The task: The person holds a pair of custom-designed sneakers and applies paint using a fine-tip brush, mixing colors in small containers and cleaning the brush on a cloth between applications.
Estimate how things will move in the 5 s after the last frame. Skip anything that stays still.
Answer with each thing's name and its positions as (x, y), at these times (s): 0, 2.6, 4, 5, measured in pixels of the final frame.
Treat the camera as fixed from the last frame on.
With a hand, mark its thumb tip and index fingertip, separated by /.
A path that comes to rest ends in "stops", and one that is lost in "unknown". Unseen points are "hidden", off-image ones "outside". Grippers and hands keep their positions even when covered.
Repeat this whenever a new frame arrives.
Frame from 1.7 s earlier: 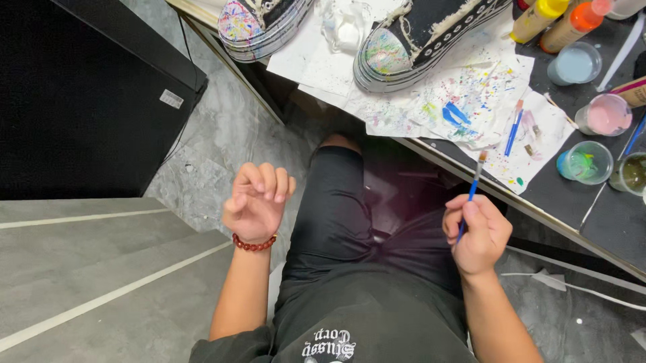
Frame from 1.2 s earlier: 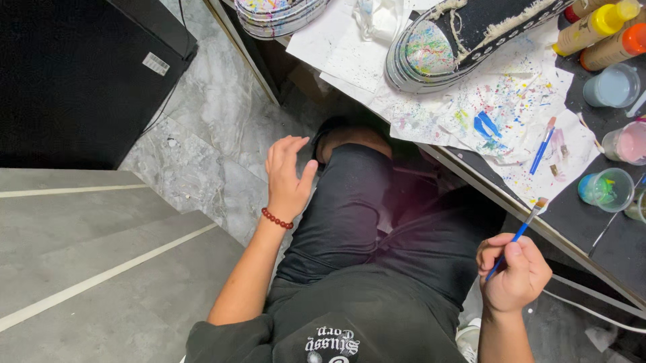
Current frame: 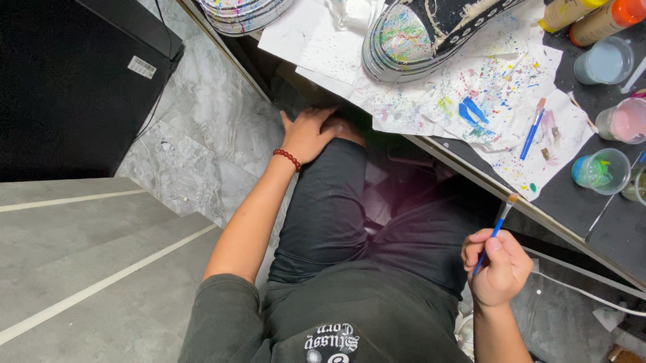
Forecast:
blue-handled paintbrush: (496, 232) (499, 227) outside outside
black frayed sneaker with pastel-speckled toe: (434, 30) (434, 30) (434, 30) (483, 14)
left hand: (338, 128)/(332, 108) (344, 11)/(339, 12) (406, 104)/(382, 11) (442, 104)/(395, 38)
right hand: (496, 239)/(477, 237) (497, 238)/(477, 237) outside outside

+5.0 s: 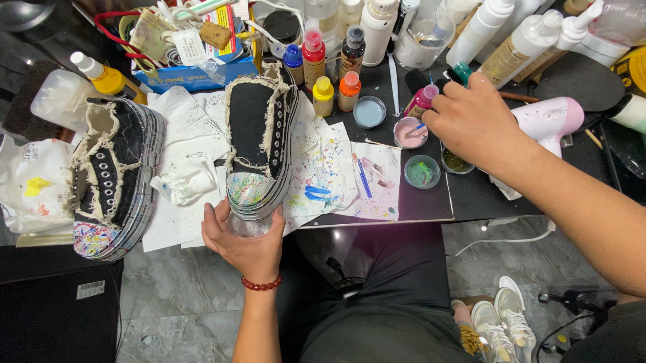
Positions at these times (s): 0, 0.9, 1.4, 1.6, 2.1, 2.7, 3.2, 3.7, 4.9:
blue-handled paintbrush: (422, 126) (420, 136) (324, 246) (312, 255) (309, 264) (307, 264) (310, 267) (330, 253) (416, 204)
black frayed sneaker with pastel-speckled toe: (259, 141) (275, 146) stops
white wipe with blue paint stains: (186, 180) (186, 180) (186, 180) (186, 180) (186, 180) (186, 180) (186, 180) (186, 180) (344, 226)
left hand: (277, 207)/(203, 203) (307, 205)/(245, 207) (315, 273)/(292, 249) (312, 281)/(299, 256) (317, 288)/(300, 262) (300, 282)/(288, 261) (311, 291)/(294, 264) (231, 269)/(220, 263) (341, 245)/(344, 228)
right hand: (440, 122)/(441, 123) (447, 146)/(445, 135) (331, 266)/(328, 258) (319, 275)/(317, 265) (315, 281)/(309, 281) (317, 284)/(314, 283) (316, 282)/(312, 279) (337, 271)/(332, 270) (417, 207)/(407, 210)

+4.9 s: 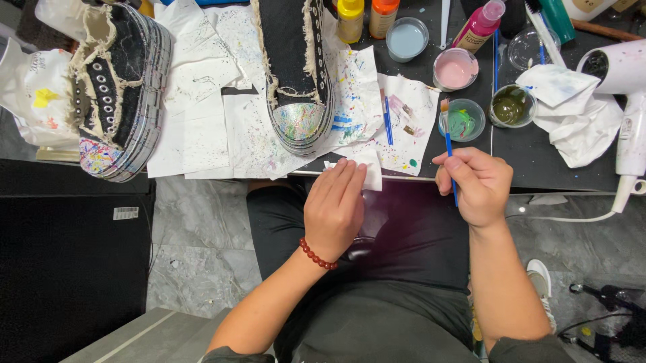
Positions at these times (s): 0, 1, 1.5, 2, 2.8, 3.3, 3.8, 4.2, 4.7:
blue-handled paintbrush: (450, 153) (443, 155) (403, 172) (375, 186) (390, 185) (508, 176) (510, 198) (542, 185) (545, 180)
white wipe with blue paint stains: (363, 171) (331, 192) (322, 208) (326, 225) (323, 227) (325, 228) (332, 230) (335, 203) (363, 175)
black table mat sheet: (454, 153) (454, 153) (454, 153) (454, 153) (454, 153) (454, 153) (462, 156) (463, 144) (462, 148)
left hand: (354, 189)/(359, 170) (321, 198)/(324, 184) (314, 210)/(316, 203) (314, 225)/(317, 219) (312, 229)/(313, 220) (322, 228)/(330, 215) (327, 231)/(334, 219) (324, 211)/(328, 201) (361, 189)/(364, 175)
right hand: (451, 158)/(438, 160) (444, 163)/(434, 165) (398, 180)/(410, 168) (396, 188)/(388, 169) (406, 186)/(396, 161) (493, 186)/(508, 161) (512, 165)/(506, 154) (523, 142)/(522, 139) (513, 143)/(513, 140)

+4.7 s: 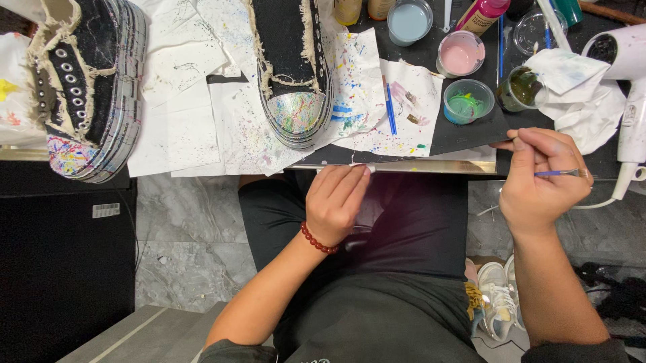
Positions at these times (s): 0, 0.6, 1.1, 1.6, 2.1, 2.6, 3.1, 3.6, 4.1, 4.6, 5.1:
blue-handled paintbrush: (555, 173) (542, 185) (536, 192) (539, 199) (539, 199) (525, 199) (388, 117) (373, 99) (357, 174) (356, 193) (405, 198)
white wipe with blue paint stains: (361, 168) (323, 182) (353, 155) (358, 161) (354, 162) (302, 215) (263, 170) (270, 185) (278, 199) (313, 224) (320, 224)
left hand: (361, 184)/(365, 170) (315, 183)/(320, 175) (345, 165)/(355, 153) (357, 181)/(365, 172) (360, 183)/(364, 177) (301, 208)/(295, 203) (275, 172)/(267, 162) (250, 169)/(249, 170) (268, 211)/(272, 159) (314, 243)/(304, 196) (285, 215)/(274, 192)
right hand: (523, 134)/(522, 131) (514, 147)/(514, 147) (507, 149)/(506, 153) (507, 150)/(505, 156) (504, 154)/(502, 155) (492, 173)/(504, 164) (375, 130)/(386, 109) (368, 123)/(370, 111) (327, 208)/(324, 183) (325, 215)/(326, 201) (361, 210)/(367, 203)

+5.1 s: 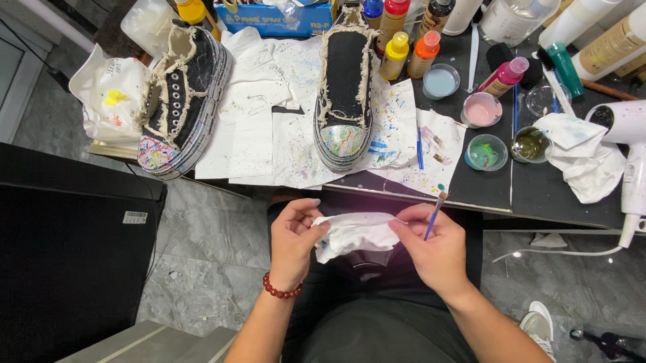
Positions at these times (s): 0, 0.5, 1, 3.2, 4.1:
blue-handled paintbrush: (434, 217) (457, 201) (442, 206) (405, 130) (336, 140)
black frayed sneaker with pastel-speckled toe: (345, 89) (345, 89) (345, 89) hidden (270, 55)
white wipe with blue paint stains: (355, 234) (365, 236) (366, 233) (362, 173) (352, 179)
left hand: (325, 223)/(317, 202) (324, 224)/(324, 209) (330, 234)/(332, 217) unknown
right hand: (394, 225)/(399, 219) (413, 210)/(419, 205) (399, 222)/(413, 199) (398, 152)/(406, 151) (342, 159)/(341, 142)

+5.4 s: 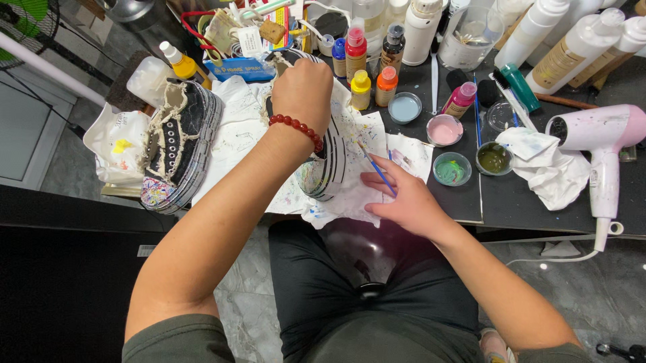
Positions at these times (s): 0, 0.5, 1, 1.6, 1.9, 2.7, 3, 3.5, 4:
blue-handled paintbrush: (380, 172) (402, 176) (424, 209) (410, 228) (361, 211) (257, 131) (253, 152) (232, 159) (231, 137)
black frayed sneaker with bright multicolored toe: (182, 146) (182, 146) (182, 146) (182, 146) (182, 146) (123, 153) (135, 156) (139, 154) (134, 159)
left hand: (312, 92)/(316, 87) (337, 90)/(323, 90) (253, 144)/(248, 135) (261, 150)/(254, 140) (221, 136)/(200, 118) (153, 96)/(143, 100) (167, 100)/(157, 104) (168, 102)/(158, 106) (164, 102)/(153, 105)
right hand: (369, 209)/(370, 157) (385, 204)/(384, 173) (401, 229)/(394, 216) (393, 245)/(386, 235) (343, 225)/(334, 216) (252, 152)/(268, 144) (247, 177)/(269, 147) (243, 177)/(245, 158) (239, 162)/(248, 137)

